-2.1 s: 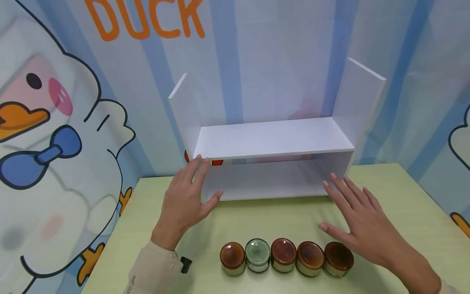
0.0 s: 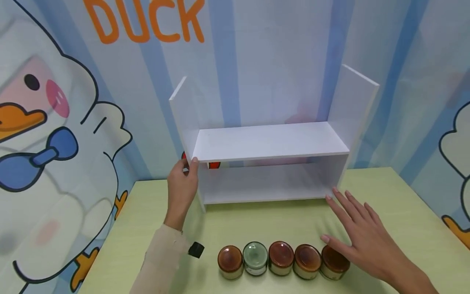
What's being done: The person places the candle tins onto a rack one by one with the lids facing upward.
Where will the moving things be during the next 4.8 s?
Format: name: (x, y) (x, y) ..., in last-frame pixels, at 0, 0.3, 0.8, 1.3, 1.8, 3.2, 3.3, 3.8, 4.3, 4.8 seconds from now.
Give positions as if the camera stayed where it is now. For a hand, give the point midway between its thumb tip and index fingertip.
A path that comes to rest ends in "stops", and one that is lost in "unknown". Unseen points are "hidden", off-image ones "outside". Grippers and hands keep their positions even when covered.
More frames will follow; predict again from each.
right hand: (317, 211) (318, 212) (315, 213) (313, 214) (313, 217) (309, 228) (309, 229) (309, 234) (309, 242) (310, 245)

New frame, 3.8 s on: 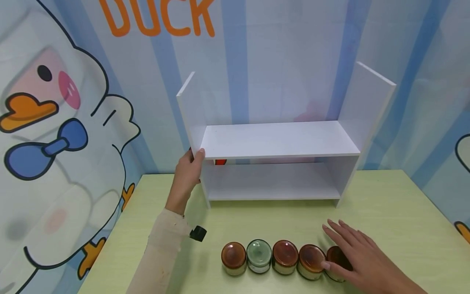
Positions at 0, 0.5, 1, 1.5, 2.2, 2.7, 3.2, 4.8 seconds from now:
right hand: (314, 235) (314, 242) (315, 246) (314, 249) (314, 251) (315, 252) (316, 256) (328, 257)

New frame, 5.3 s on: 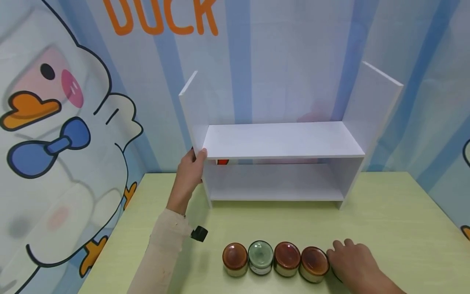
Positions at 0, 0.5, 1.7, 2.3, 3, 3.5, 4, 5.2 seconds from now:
amber candle jar with silver lid: (339, 270) hidden (349, 269) (350, 268) (351, 267) (352, 266) (353, 267) (356, 268)

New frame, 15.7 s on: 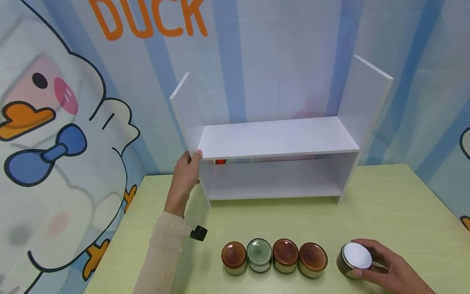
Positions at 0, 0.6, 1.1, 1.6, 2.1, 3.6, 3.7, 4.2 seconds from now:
amber candle jar with silver lid: (354, 261) (354, 258) (354, 254) (351, 246) (347, 237) (340, 219) (339, 218) (337, 213)
right hand: (343, 245) (343, 243) (342, 238) (338, 230) (336, 222) (329, 203) stops

